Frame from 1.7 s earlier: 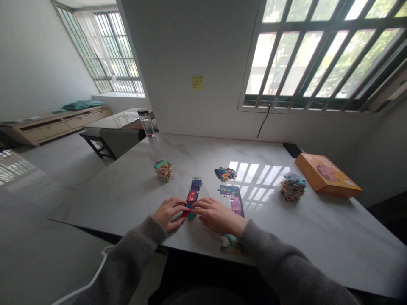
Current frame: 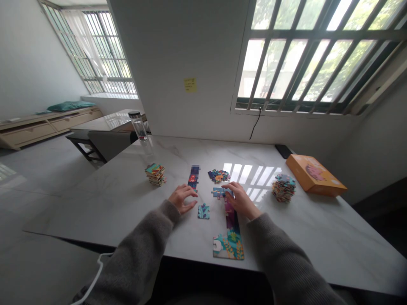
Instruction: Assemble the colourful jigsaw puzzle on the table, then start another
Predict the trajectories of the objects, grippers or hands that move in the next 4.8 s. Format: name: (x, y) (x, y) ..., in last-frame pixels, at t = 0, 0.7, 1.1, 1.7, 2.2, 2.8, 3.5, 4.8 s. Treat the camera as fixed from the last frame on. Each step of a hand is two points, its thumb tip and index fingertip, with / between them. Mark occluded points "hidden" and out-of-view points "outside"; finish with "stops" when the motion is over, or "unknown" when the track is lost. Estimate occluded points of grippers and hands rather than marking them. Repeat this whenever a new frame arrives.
teal leaf-pattern corner piece: (203, 212) (203, 212) (203, 212) (195, 208) (188, 199) stops
dark blue edge puzzle piece: (213, 175) (213, 175) (213, 175) (213, 175) (213, 175) (213, 175) (212, 175) (210, 184)
left hand: (196, 201)/(197, 198) (189, 194)/(193, 185) (185, 193)/(189, 189) (180, 194)/(189, 193) (185, 198)/(189, 195) (186, 204)/(190, 195) (186, 191)/(190, 189) (205, 195)/(203, 179)
right hand: (227, 192)/(221, 188) (227, 191)/(221, 187) (213, 204)/(214, 199) (198, 215)/(200, 204) (190, 205)/(193, 196) (215, 196)/(213, 191) (216, 177)/(212, 173) (214, 181)/(216, 178)

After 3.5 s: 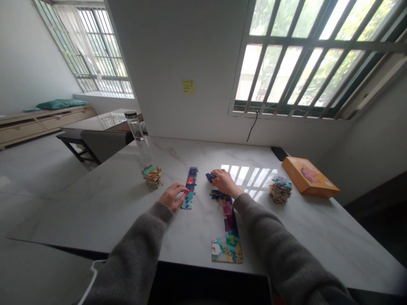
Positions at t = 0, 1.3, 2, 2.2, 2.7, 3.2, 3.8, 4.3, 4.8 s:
dark blue edge puzzle piece: (211, 177) (209, 187) (210, 193) (211, 193) (210, 192) (209, 192) (201, 170) stops
left hand: (184, 194)/(188, 192) (203, 198)/(201, 182) (208, 199)/(207, 188) (206, 196)/(206, 184) (206, 200)/(208, 185) (202, 195)/(203, 178) (191, 185)/(195, 177) stops
right hand: (214, 179)/(211, 175) (213, 184)/(215, 181) (216, 200)/(211, 191) (216, 199)/(211, 192) (216, 199)/(214, 184) (213, 197)/(210, 190) (204, 173)/(201, 170) (204, 173)/(198, 171) (204, 173)/(199, 166)

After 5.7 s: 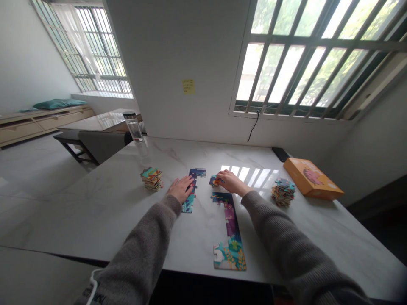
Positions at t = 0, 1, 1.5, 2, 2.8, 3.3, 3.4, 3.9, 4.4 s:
blue and orange puzzle piece: (215, 180) (213, 180) (207, 186) (208, 190) (208, 196) (210, 212) (210, 213) (185, 184) (180, 186)
teal patterned edge puzzle piece: hidden hidden (219, 179) (219, 179) (219, 179) (219, 179) (219, 179) (216, 180) (210, 194)
left hand: (192, 187)/(195, 180) (200, 187)/(204, 184) (206, 186)/(206, 184) (196, 178)/(198, 178) (207, 202)/(210, 192) (207, 215)/(207, 210) (207, 218)/(208, 213) (188, 187)/(187, 184) (180, 189)/(181, 185)
right hand: (218, 182)/(216, 181) (215, 185)/(212, 176) (209, 195)/(207, 189) (213, 197)/(208, 188) (213, 201)/(211, 191) (227, 188)/(223, 186) (227, 186)/(223, 185) (220, 185)/(218, 181) (213, 201)/(213, 191)

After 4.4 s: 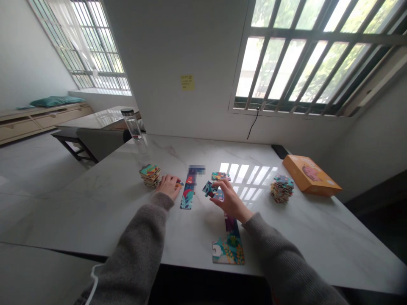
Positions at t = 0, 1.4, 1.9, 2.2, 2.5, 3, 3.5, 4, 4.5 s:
teal patterned edge puzzle piece: (209, 190) (202, 202) (195, 205) (194, 205) (194, 205) (201, 205) stops
left hand: (180, 186)/(180, 182) (186, 191)/(191, 190) (183, 208)/(192, 204) (183, 208)/(192, 204) (182, 208)/(192, 204) (185, 209)/(193, 206) (203, 187)/(208, 185) (203, 189)/(200, 176) (201, 193)/(199, 181)
right hand: (212, 198)/(212, 188) (205, 207)/(202, 200) (198, 209)/(195, 203) (199, 209)/(196, 204) (200, 209)/(195, 205) (224, 189)/(219, 186) (226, 193)/(222, 188) (218, 240)/(217, 212) (225, 198)/(219, 186)

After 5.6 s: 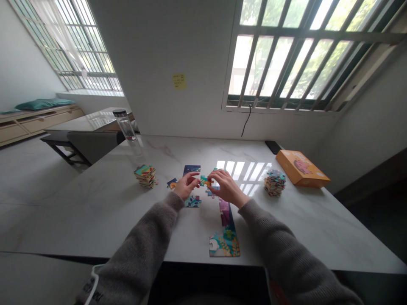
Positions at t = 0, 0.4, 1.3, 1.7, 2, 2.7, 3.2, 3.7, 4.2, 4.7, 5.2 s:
green and orange puzzle piece: (206, 180) (200, 182) (207, 187) (207, 194) (204, 201) stops
left hand: (200, 179)/(199, 174) (200, 181)/(199, 177) (206, 185)/(202, 186) (195, 178)/(194, 178) (197, 186)/(198, 187) (190, 204)/(199, 203) (196, 207)/(201, 202) (197, 206)/(202, 202) (196, 205)/(202, 203) (196, 204)/(201, 203) (200, 192)/(204, 193)
right hand: (209, 185)/(207, 180) (209, 190)/(205, 177) (211, 192)/(207, 184) (209, 199)/(208, 193) (207, 207)/(204, 200) (207, 207)/(201, 204) (223, 197)/(217, 194) (221, 217)/(215, 208) (225, 182)/(221, 179) (220, 176)/(220, 169) (227, 172)/(229, 168)

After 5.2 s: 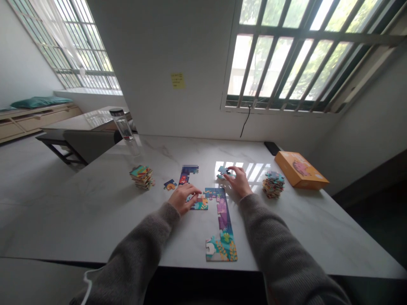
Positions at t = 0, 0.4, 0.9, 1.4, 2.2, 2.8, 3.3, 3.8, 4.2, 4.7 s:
light blue puzzle piece: (222, 170) (207, 176) (207, 176) (207, 176) (207, 176) (207, 176) (207, 176) (207, 176) (207, 176) (212, 176)
teal and purple puzzle piece: hidden (224, 176) (231, 177) (221, 176) (208, 185) (213, 203) (210, 208) (199, 191) stops
left hand: (197, 194)/(201, 195) (199, 182)/(202, 182) (195, 184)/(198, 184) (198, 183)/(201, 181) (205, 187)/(202, 184) (201, 203)/(204, 197) (209, 215)/(210, 207) (198, 197)/(198, 192) stops
right hand: (225, 173)/(227, 169) (227, 174)/(226, 166) (233, 177)/(234, 171) (223, 176)/(227, 176) (210, 191)/(208, 184) (218, 210)/(216, 201) (215, 214)/(212, 201) (217, 185)/(212, 177) (207, 175)/(212, 171) (211, 183)/(207, 178)

